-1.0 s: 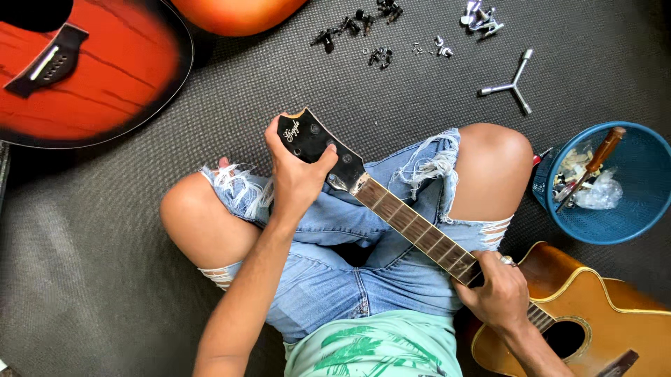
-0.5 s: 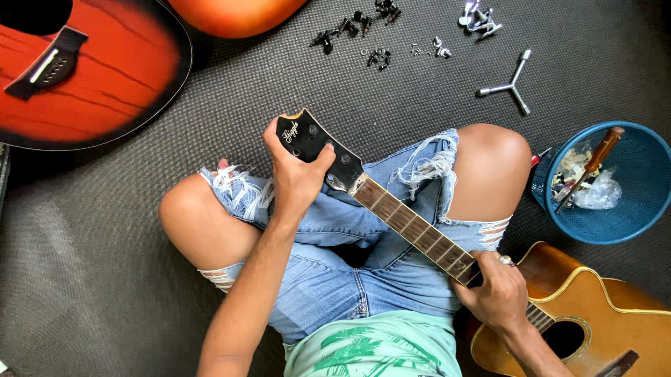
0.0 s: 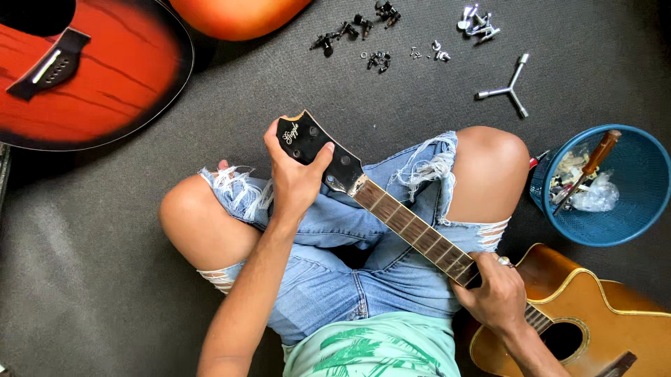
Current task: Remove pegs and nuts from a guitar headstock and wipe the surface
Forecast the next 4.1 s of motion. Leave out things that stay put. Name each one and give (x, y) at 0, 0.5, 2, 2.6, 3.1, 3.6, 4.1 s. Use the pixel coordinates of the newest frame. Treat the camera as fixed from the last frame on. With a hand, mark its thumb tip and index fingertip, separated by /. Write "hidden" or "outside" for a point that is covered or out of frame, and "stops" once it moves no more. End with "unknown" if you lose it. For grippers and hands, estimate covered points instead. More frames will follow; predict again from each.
tan acoustic guitar with black headstock: (459, 266) (458, 266) (458, 266) (458, 266) (459, 267) (472, 277) (482, 304)
left hand: (328, 147)/(284, 121) (304, 125)/(287, 126) (347, 184)/(287, 150) (334, 197)/(291, 152) (281, 149)/(298, 152) (279, 139)/(286, 129) (259, 138)/(277, 120)
right hand: (458, 278)/(471, 263) (457, 279)/(471, 263) (457, 277)/(472, 259) (456, 277)/(471, 261) (459, 280)/(473, 260) (467, 286)/(493, 274) (481, 304)/(513, 301)

